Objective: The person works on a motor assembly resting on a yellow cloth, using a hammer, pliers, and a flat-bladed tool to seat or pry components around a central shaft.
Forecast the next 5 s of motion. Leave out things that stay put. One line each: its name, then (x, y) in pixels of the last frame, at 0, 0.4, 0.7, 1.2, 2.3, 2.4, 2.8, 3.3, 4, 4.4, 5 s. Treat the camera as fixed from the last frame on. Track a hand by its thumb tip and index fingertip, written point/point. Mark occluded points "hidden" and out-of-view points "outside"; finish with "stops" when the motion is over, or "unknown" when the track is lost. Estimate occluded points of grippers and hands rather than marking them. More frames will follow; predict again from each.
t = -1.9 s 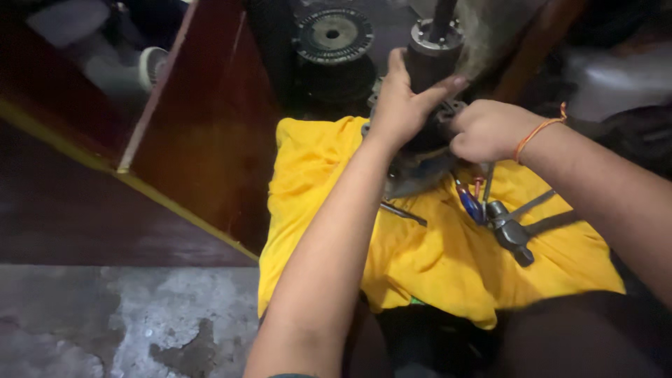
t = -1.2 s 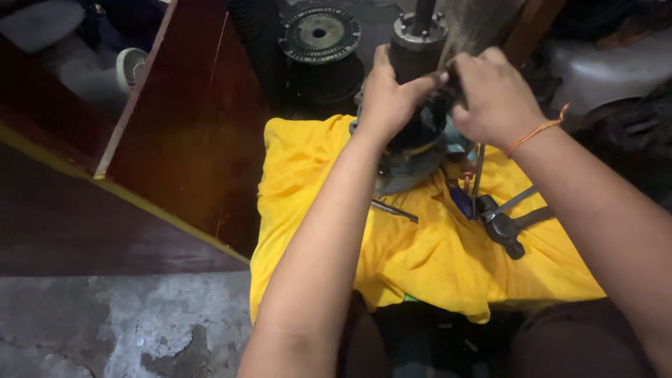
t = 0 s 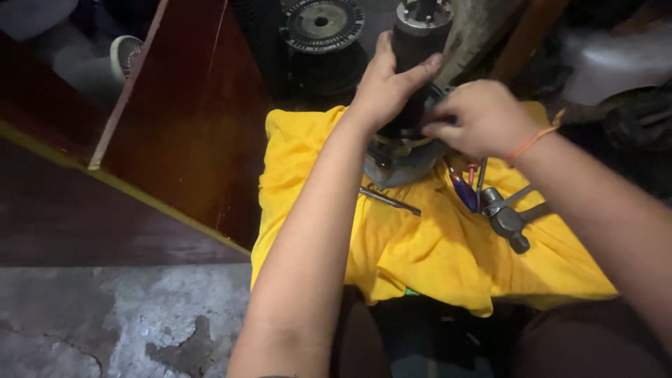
dark piece of sandpaper: (425, 122) (406, 123) (419, 126) (396, 125) (423, 129) (456, 115) (479, 49) (468, 46) (482, 53) (475, 50) (418, 118)
left hand: (436, 60)/(409, 32) (438, 61)/(409, 29) (437, 62)/(414, 31) (434, 64)/(411, 37) (435, 62)/(412, 30) (437, 61)/(412, 30) (427, 54)/(403, 15) (439, 65)/(399, 26) (429, 52)/(411, 15) (436, 51)/(402, 13) (434, 65)/(400, 18)
right hand: (426, 135)/(424, 126) (416, 137)/(399, 125) (429, 132)/(421, 120) (409, 139)/(402, 132) (458, 137)/(428, 132) (479, 125)/(454, 120) (486, 55)/(487, 38) (487, 28)/(467, 34) (521, 38)/(492, 26) (487, 41)/(473, 26) (431, 132)/(418, 118)

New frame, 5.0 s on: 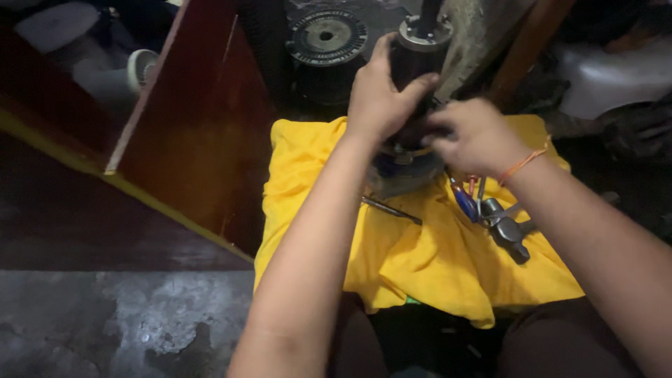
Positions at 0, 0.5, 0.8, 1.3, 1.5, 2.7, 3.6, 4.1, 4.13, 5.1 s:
dark piece of sandpaper: (418, 130) (434, 124) (433, 122) (424, 133) (406, 144) (407, 137) (423, 132) (440, 115) stops
left hand: (433, 80)/(400, 35) (422, 70)/(396, 32) (421, 72)/(402, 35) (424, 73)/(398, 33) (426, 75)/(401, 35) (419, 75)/(394, 37) stops
right hand: (430, 144)/(418, 131) (435, 138)/(423, 127) (429, 138)/(420, 125) (431, 144)/(422, 136) (425, 151)/(418, 141) (413, 152)/(412, 141) (428, 141)/(424, 126) (445, 123)/(443, 110) (446, 123)/(442, 110) (438, 129)/(439, 115)

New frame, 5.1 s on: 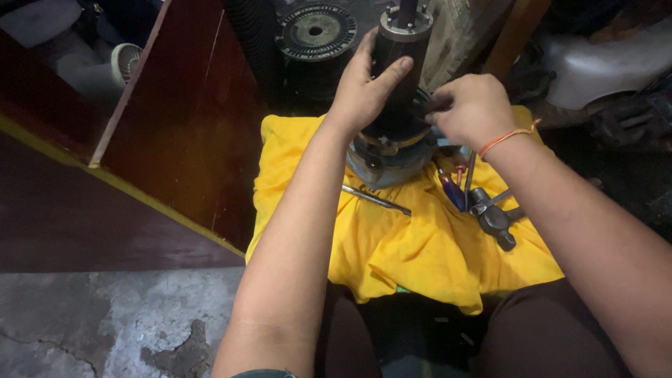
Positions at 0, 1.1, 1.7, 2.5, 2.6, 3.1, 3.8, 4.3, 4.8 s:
dark piece of sandpaper: (428, 106) (430, 104) (428, 106) (430, 104) (429, 105) (427, 109) (427, 110) (430, 110) (445, 105)
right hand: (428, 119)/(429, 105) (442, 117)/(439, 105) (438, 116)/(432, 104) (446, 116)/(439, 108) (449, 118)/(440, 108) (439, 125)/(437, 116) (436, 124)/(433, 117) (441, 126)/(436, 116) (446, 119)/(441, 107)

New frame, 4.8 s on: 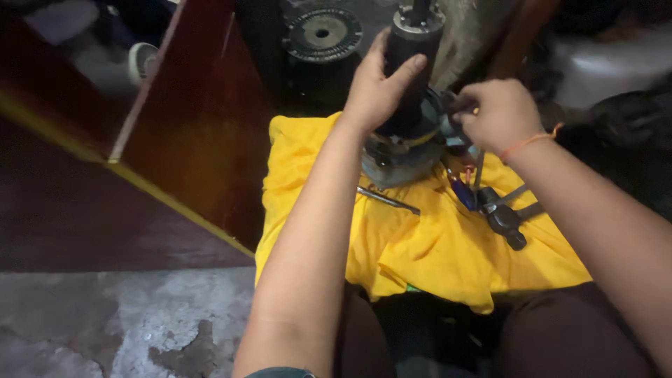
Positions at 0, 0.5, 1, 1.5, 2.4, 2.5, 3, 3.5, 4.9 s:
dark piece of sandpaper: (455, 105) (440, 105) (433, 121) (440, 110) (441, 108) (407, 140) (446, 141) (438, 103) (436, 78)
left hand: (421, 59)/(389, 25) (423, 61)/(396, 25) (424, 63)/(397, 28) (422, 62)/(395, 27) (425, 63)/(397, 28) (425, 63)/(395, 28) (424, 63)/(396, 28) (426, 60)/(400, 26) (435, 61)/(397, 25)
right hand: (455, 119)/(450, 106) (443, 115)/(445, 102) (432, 134)/(434, 125) (445, 129)/(442, 123) (453, 123)/(442, 115) (435, 145)/(426, 139) (455, 148)/(448, 141) (461, 113)/(440, 95) (438, 85)/(443, 72)

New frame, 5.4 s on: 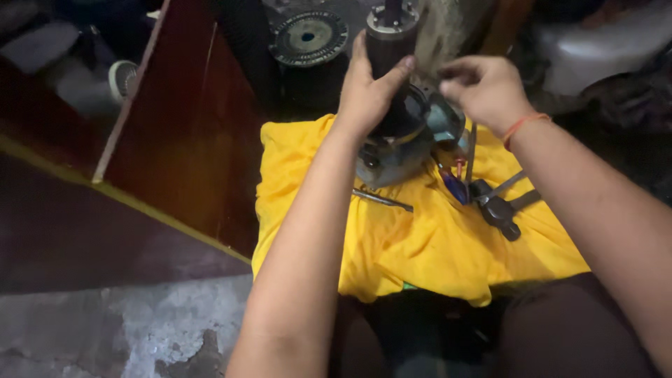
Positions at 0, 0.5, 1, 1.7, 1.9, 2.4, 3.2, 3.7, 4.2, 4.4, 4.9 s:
dark piece of sandpaper: (433, 80) (426, 103) (434, 76) (426, 74) (434, 55) (447, 87) (421, 61) (415, 68) (421, 77) (419, 76) (484, 45)
left hand: (409, 63)/(372, 27) (401, 74)/(375, 22) (404, 78)/(379, 23) (426, 45)/(380, 29) (418, 55)/(395, 25) (391, 34)/(374, 39) (419, 87)/(415, 71) (413, 86)/(402, 78) (412, 75)/(400, 66) (409, 74)/(399, 67) (384, 67)/(372, 56)
right hand: (443, 99)/(442, 80) (426, 73)/(426, 68) (435, 61)/(434, 54) (431, 57)/(425, 47) (439, 56)/(435, 46) (446, 57)/(428, 54) (435, 53)/(428, 42) (429, 55)/(422, 48) (426, 71)/(412, 52) (422, 70)/(412, 49) (465, 53)/(478, 24)

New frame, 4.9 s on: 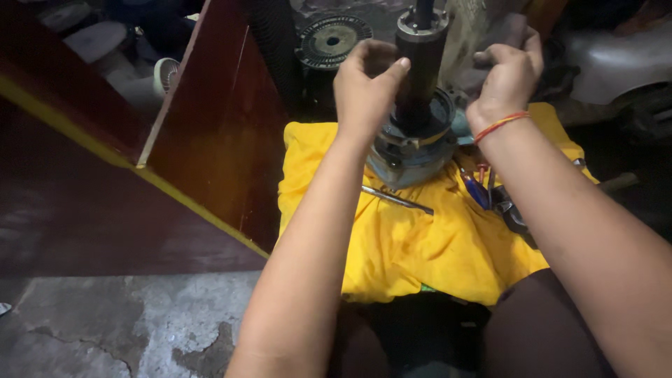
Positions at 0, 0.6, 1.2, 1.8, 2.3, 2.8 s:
dark piece of sandpaper: (506, 42) (440, 35) (445, 64) (438, 64) (447, 62) (470, 30)
black cylindrical motor rotor with shaft: (419, 61) (409, 65) (438, 52) (433, 45) (433, 58) (449, 51)
left hand: (406, 61)/(394, 51) (427, 54)/(392, 5) (455, 7)/outside outside (463, 5)/outside outside
right hand: (486, 50)/(500, 21) (435, 56)/(438, 8) (448, 78)/(435, 38) (428, 86)/(424, 61) (432, 86)/(429, 63) (433, 66)/(437, 32)

